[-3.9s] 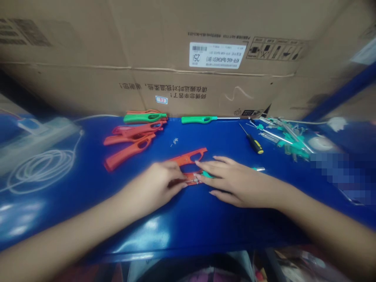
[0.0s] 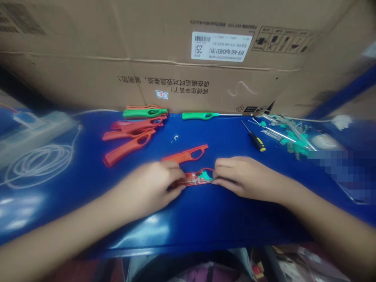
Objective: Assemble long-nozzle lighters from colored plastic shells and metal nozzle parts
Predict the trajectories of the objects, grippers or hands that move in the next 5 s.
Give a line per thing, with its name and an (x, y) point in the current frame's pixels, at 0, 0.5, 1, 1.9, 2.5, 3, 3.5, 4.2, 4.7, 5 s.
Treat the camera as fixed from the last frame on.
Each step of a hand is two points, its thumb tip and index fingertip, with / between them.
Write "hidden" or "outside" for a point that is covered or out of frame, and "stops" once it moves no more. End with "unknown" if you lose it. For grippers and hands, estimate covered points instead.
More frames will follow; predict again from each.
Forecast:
red plastic cover shell half: (186, 155) (186, 155) (186, 155) (186, 155) (186, 155) (186, 155) (187, 151) (196, 169) stops
left hand: (184, 185)/(186, 183) (193, 191)/(207, 181) (191, 188)/(206, 182) (192, 188)/(204, 180) (189, 178)/(197, 172) (175, 165)/(178, 160) (177, 156)/(180, 155) (190, 176)/(196, 165) (187, 182)/(192, 165) (181, 174)/(187, 162)
right hand: (215, 183)/(217, 183) (213, 180)/(213, 181) (215, 181)/(213, 183) (216, 175)/(214, 178) (219, 164)/(212, 164) (217, 167)/(221, 171) (215, 163)/(206, 143) (204, 178)/(201, 162) (203, 177)/(203, 163) (207, 177)/(200, 161)

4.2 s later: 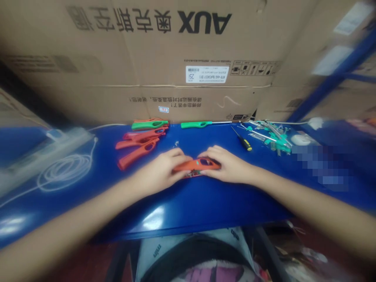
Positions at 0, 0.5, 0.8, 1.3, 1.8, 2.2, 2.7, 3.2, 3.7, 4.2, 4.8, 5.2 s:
red lighter body with green trigger and metal nozzle: (193, 174) (193, 174) (194, 175) (192, 175) (192, 175) (193, 175) (193, 174) (193, 174) (193, 175) (194, 171) (194, 167) (196, 166)
left hand: (190, 170)/(195, 163) (188, 175)/(191, 163) (183, 169)/(187, 161) (179, 178)/(178, 174) (179, 180)/(180, 175) (179, 180)/(183, 174) (179, 179)/(182, 174) (180, 179)/(183, 173) (179, 180)/(183, 174) (178, 175)/(182, 170) (185, 172)/(183, 171) (187, 172)/(187, 168)
right hand: (202, 173)/(198, 161) (201, 172)/(201, 162) (204, 171)/(198, 160) (205, 174)/(202, 167) (207, 174)/(213, 169) (208, 175)/(214, 171) (209, 175)/(214, 170) (209, 174)/(215, 171) (209, 176)/(214, 171) (210, 171)/(215, 168) (209, 166)/(213, 162) (209, 165)/(209, 165)

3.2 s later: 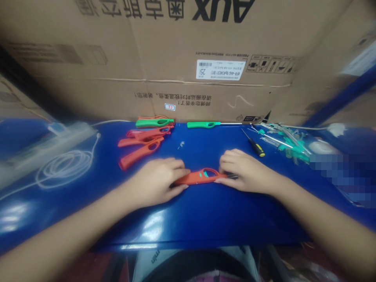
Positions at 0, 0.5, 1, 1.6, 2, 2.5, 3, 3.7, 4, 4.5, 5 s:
red lighter body with green trigger and metal nozzle: (199, 179) (199, 179) (199, 175) (200, 171) (202, 171) (198, 181) (199, 176) (199, 171) (191, 158) (192, 162) (193, 172)
red plastic cover shell half: (197, 177) (197, 177) (198, 173) (200, 169) (202, 173) (198, 183) (199, 178) (199, 169) (191, 157) (192, 161) (193, 171)
left hand: (185, 185)/(188, 178) (183, 186)/(188, 178) (183, 180)/(187, 175) (191, 178)/(188, 176) (194, 179)/(194, 173) (199, 191)/(193, 181) (197, 185)/(191, 178) (190, 175)/(199, 166) (181, 164)/(189, 155) (184, 167)/(190, 160) (192, 179)/(193, 177)
right hand: (217, 182)/(224, 178) (217, 183)/(223, 177) (218, 178)/(224, 175) (218, 173)/(222, 168) (218, 172)/(218, 171) (211, 192)/(203, 177) (212, 182)/(208, 170) (218, 171)/(213, 164) (231, 154)/(226, 146) (227, 159)/(223, 158) (216, 171)/(213, 168)

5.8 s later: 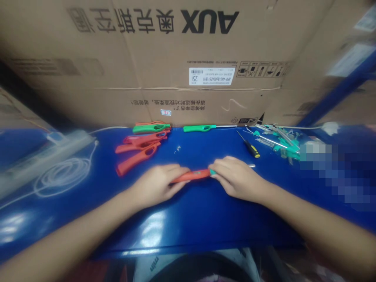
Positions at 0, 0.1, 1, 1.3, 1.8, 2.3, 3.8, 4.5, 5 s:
red lighter body with green trigger and metal nozzle: (192, 175) (190, 171) (193, 166) (195, 169) (197, 173) (196, 175) (210, 181) (212, 183) (213, 183)
red plastic cover shell half: (191, 175) (190, 171) (193, 167) (195, 170) (197, 174) (196, 175) (210, 182) (212, 184) (213, 185)
black and yellow screwdriver: (250, 146) (250, 146) (250, 146) (250, 146) (250, 146) (245, 143) (226, 148) (220, 156) (219, 157)
left hand: (187, 182)/(192, 175) (188, 181)/(191, 167) (188, 175)/(187, 162) (189, 175)/(189, 164) (187, 182)/(191, 170) (181, 184)/(187, 173) (196, 193)/(202, 177) (198, 189)/(200, 181) (195, 188)/(199, 187)
right hand: (212, 174)/(208, 173) (212, 173)/(208, 169) (215, 165)/(216, 168) (211, 169)/(211, 172) (217, 158)/(219, 159) (243, 145)/(246, 146) (240, 131)/(232, 139) (233, 134)/(225, 147) (232, 137)/(223, 148)

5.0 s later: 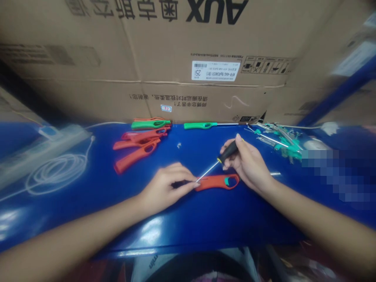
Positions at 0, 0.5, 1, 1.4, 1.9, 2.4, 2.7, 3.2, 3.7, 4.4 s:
black and yellow screwdriver: (224, 155) (232, 156) hidden (246, 163) (246, 151) (228, 160) (226, 164) (227, 165) (225, 166) (224, 169)
left hand: (197, 187)/(200, 186) (200, 184)/(201, 184) (210, 185)/(208, 185) (209, 196)/(210, 195) (205, 192)/(206, 172) (198, 191)/(207, 177) (198, 191)/(207, 178) (198, 191)/(208, 178) (199, 191)/(208, 179) (202, 191)/(207, 183)
right hand: (236, 134)/(226, 146) (239, 140)/(231, 145) (219, 170)/(217, 133) (219, 175)/(233, 138) (228, 163)/(243, 127) (217, 170)/(229, 138) (216, 172)/(229, 144) (216, 175)/(230, 146) (215, 177)/(227, 148) (209, 178)/(214, 149)

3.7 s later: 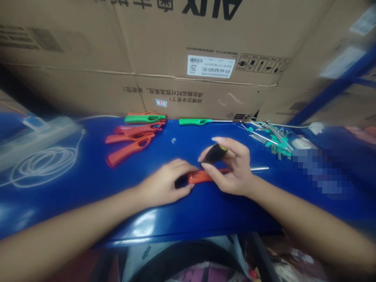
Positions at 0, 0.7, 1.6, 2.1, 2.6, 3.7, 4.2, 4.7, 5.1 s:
black and yellow screwdriver: (213, 156) (210, 158) (219, 157) (210, 153) (216, 154) (215, 157) (210, 158) (209, 158) (206, 164)
left hand: (191, 185)/(201, 172) (194, 185)/(199, 177) (200, 186)/(206, 177) (200, 187)/(204, 178) stops
right hand: (206, 170)/(217, 141) (201, 171)/(205, 141) (224, 147)/(215, 132) (220, 148)/(204, 127) (206, 163)/(204, 146) (207, 165)/(206, 150) (212, 165)/(200, 142) (215, 161)/(198, 143) (213, 170)/(195, 155)

